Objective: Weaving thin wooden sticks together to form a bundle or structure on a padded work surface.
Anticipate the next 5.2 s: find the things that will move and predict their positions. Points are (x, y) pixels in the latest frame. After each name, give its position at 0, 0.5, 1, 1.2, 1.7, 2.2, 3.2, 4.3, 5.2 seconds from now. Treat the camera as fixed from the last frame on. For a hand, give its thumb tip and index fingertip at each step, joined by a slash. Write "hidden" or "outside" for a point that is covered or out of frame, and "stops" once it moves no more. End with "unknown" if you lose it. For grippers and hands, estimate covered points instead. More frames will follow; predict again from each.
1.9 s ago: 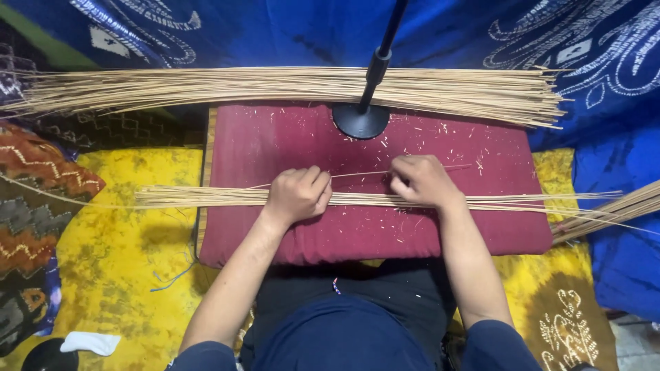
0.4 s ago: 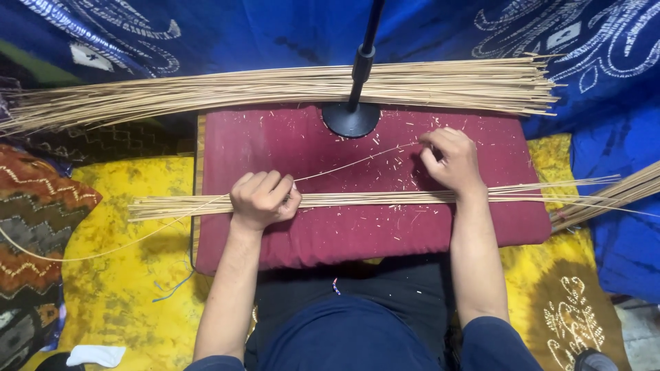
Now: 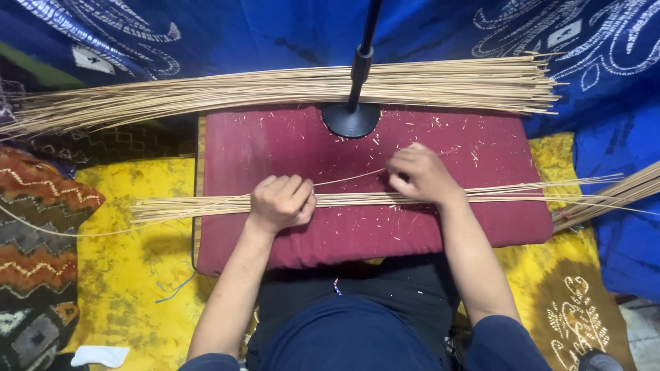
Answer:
single thin wooden stick: (211, 201) (251, 193) (273, 186) (277, 191) (301, 182) (325, 181) (350, 173) (367, 178) (374, 179)
left hand: (305, 186)/(306, 186) (324, 187)/(323, 184) (300, 182)/(299, 182) (325, 192)/(322, 191) (310, 184)/(309, 185) (309, 185)/(306, 190) (308, 183)/(305, 185) (310, 191)/(308, 192) (302, 184)/(305, 185)
right hand: (389, 171)/(396, 175) (382, 181)/(391, 182) (406, 162)/(417, 166) (379, 184)/(389, 184) (388, 176)/(399, 177) (390, 175)/(402, 177) (387, 174)/(395, 174) (376, 178)/(375, 174) (374, 174)/(374, 176)

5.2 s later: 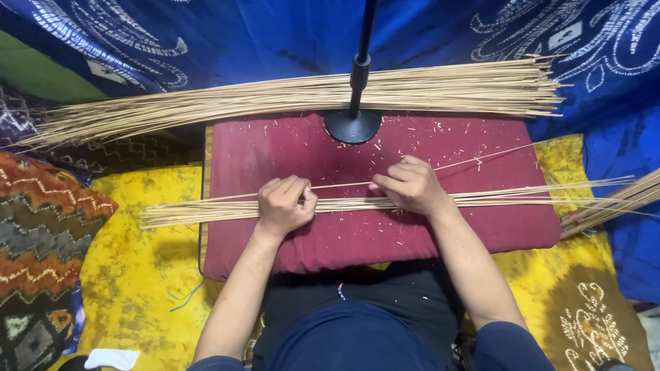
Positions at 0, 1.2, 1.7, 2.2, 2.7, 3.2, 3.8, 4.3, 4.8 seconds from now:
single thin wooden stick: (376, 182) (381, 176) (382, 174) (383, 179) (385, 178) (389, 177) stops

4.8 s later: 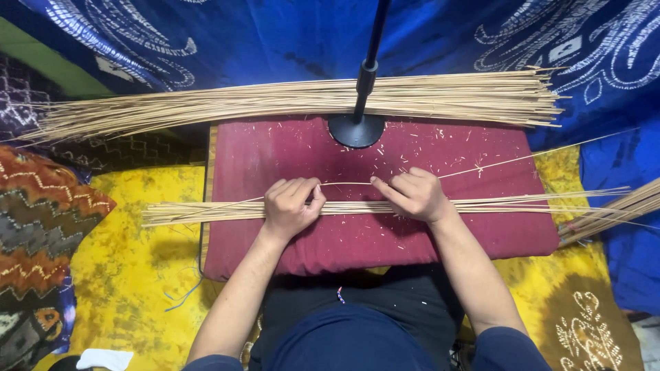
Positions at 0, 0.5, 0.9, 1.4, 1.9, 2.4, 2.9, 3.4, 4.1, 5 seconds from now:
single thin wooden stick: (394, 183) (394, 179) (394, 181) (393, 186) (392, 188) (392, 188) (393, 188) (405, 180) (437, 175) (438, 164)
left hand: (315, 185)/(318, 185) (313, 186)/(316, 186) (322, 188)/(326, 189) (316, 199)/(328, 194) (315, 203)/(329, 195) (312, 203)/(328, 194) (314, 204)/(328, 195) (296, 176)/(303, 174) (307, 191)/(318, 186) (314, 182)/(313, 182)
right hand: (388, 188)/(374, 180) (390, 179)/(379, 177) (385, 181)/(381, 180) (380, 186)/(376, 187) (380, 187)/(377, 189) (380, 187)/(377, 188) (381, 187)/(377, 187) (389, 177)/(387, 178) (395, 179)/(385, 180) (393, 168)/(389, 172)

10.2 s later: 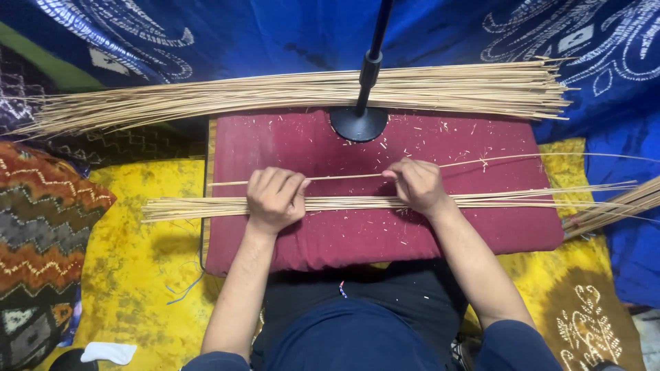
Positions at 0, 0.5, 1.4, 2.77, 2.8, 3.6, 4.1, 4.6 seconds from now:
single thin wooden stick: (433, 168) (417, 175) stops
left hand: (304, 178)/(304, 180) (330, 189)/(331, 189) (329, 186)/(328, 186) (324, 185)/(325, 185) stops
right hand: (388, 170)/(393, 171) (374, 184)/(374, 184) (376, 179)/(373, 181) (382, 172)/(380, 176) (382, 172)/(380, 176) (379, 177)/(378, 178) stops

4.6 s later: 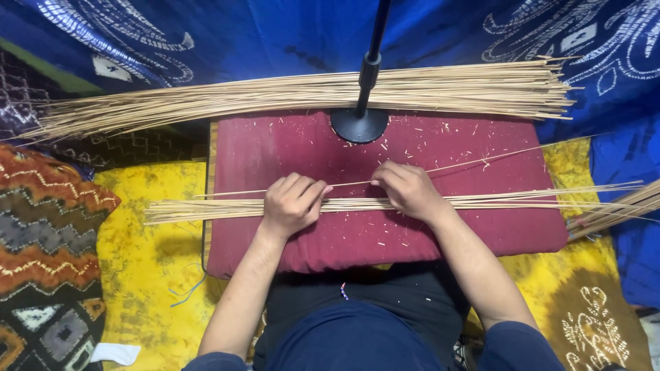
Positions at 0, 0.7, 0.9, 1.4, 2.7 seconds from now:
left hand: (323, 184)/(322, 185) (321, 182)/(319, 184) (321, 182)/(318, 185) (320, 184)/(316, 189) (339, 192)/(336, 191)
right hand: (378, 177)/(376, 179) (378, 181)/(373, 182) (380, 184)/(373, 183) (382, 181)/(376, 182) (366, 191)/(364, 188)

